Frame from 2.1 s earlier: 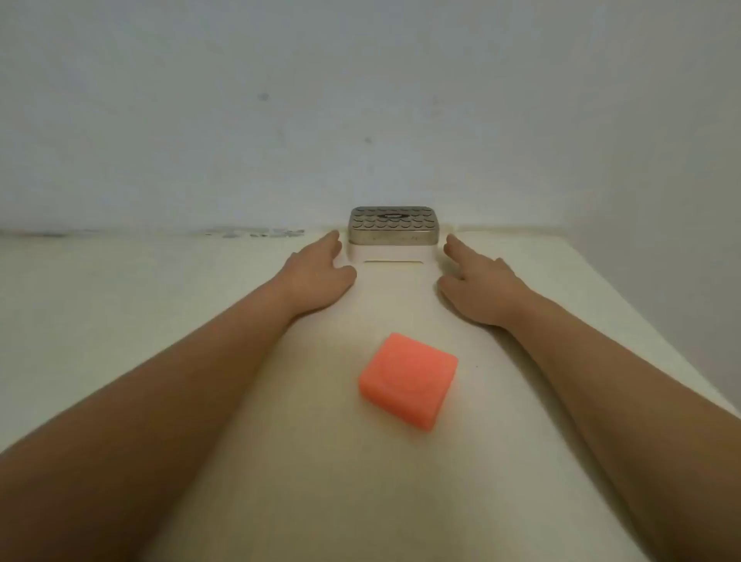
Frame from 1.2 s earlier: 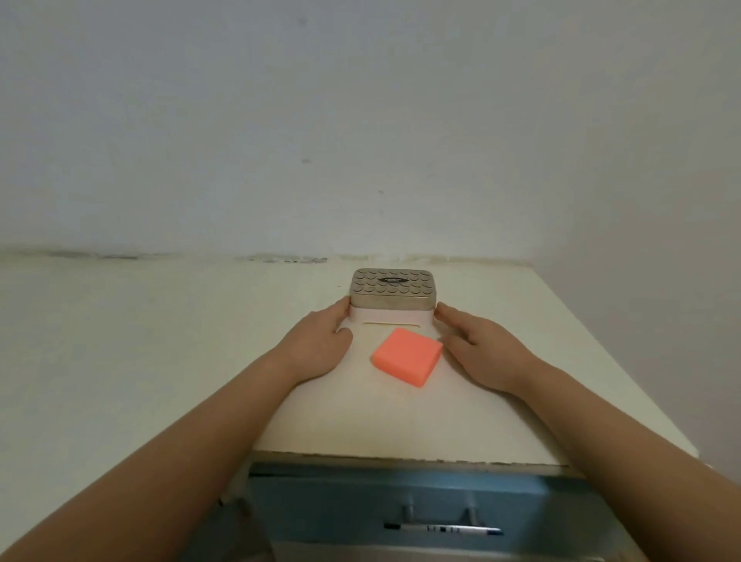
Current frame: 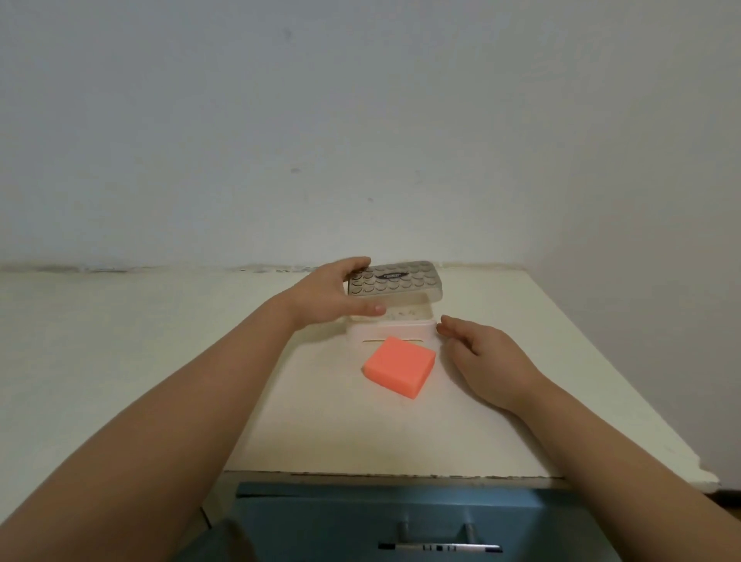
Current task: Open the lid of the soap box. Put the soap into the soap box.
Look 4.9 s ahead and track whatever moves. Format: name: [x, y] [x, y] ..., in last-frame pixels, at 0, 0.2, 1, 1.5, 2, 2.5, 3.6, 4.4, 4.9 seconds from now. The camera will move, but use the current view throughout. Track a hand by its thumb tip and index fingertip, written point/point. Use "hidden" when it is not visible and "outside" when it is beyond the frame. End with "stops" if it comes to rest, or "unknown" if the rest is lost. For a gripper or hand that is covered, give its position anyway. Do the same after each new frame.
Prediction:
translucent gray patterned soap box lid: [395, 282] [367, 250] [266, 315] [262, 316] [262, 316] [262, 316] [262, 316] [262, 316] [267, 312]
orange soap bar: [399, 365] [399, 365] [399, 365] [399, 365] [396, 360] [387, 300] [389, 309] stops
left hand: [384, 313]/[368, 262] [361, 283]/[336, 238] [275, 335]/[234, 300] [328, 359]/[333, 338] [328, 359]/[332, 340] [324, 358]/[332, 342] [325, 357]/[333, 344] [275, 309]/[248, 269] [275, 332]/[262, 300]
right hand: [454, 338]/[439, 319] [455, 338]/[439, 326] [451, 345]/[437, 323] [433, 342]/[434, 342] [394, 383]/[392, 341] [388, 312]/[377, 281] [410, 318]/[416, 271] [411, 344]/[407, 302] [412, 343]/[409, 302]

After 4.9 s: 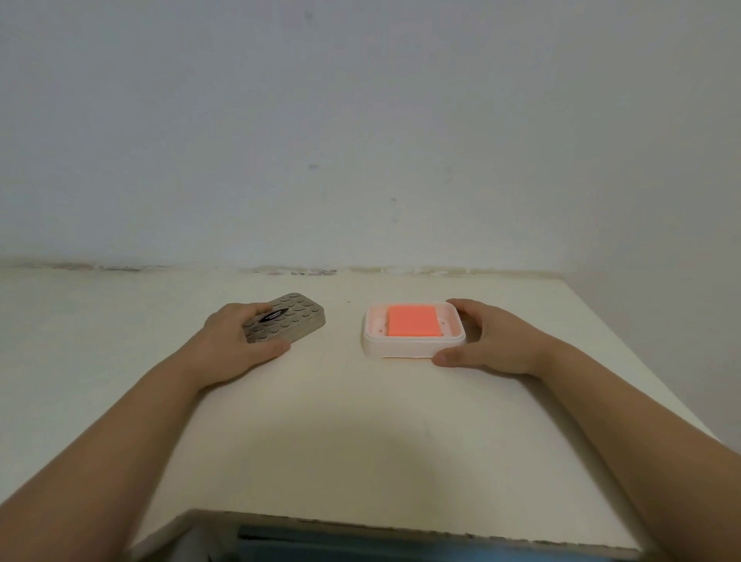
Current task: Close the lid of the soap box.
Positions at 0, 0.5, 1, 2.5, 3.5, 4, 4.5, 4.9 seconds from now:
translucent gray patterned soap box lid: [279, 321] [285, 305] [414, 300] [414, 311] [411, 315] stops
left hand: [287, 343]/[275, 307] [293, 331]/[274, 292] [405, 328]/[410, 280] [410, 345]/[423, 295] [392, 344]/[379, 293] [384, 350]/[377, 290] [382, 348]/[377, 295] [388, 347]/[378, 293]
right hand: [438, 362]/[434, 314] [438, 361]/[435, 313] [437, 361]/[433, 314] [436, 364]/[444, 283] stops

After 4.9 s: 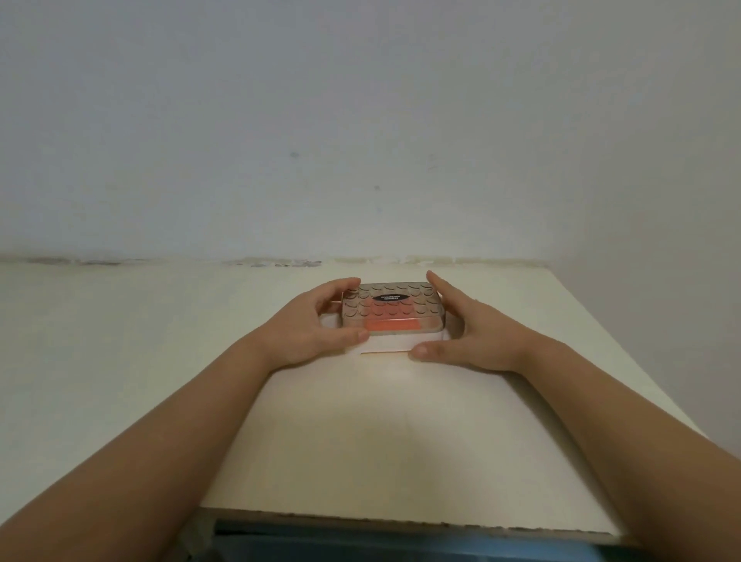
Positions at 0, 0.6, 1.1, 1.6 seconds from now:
translucent gray patterned soap box lid: [393, 306] [373, 308] [393, 296] [391, 255]
white soap box base: [393, 341] [393, 341] [388, 328] [389, 276]
orange soap bar: [391, 316] [391, 310] [391, 306] [390, 261]
left hand: [369, 337]/[361, 283] [371, 342]/[354, 277] [365, 325]/[352, 307] [367, 274]/[359, 275]
right hand: [415, 345]/[428, 272] [360, 296]/[376, 302] [417, 322]/[429, 288] [418, 268]/[425, 259]

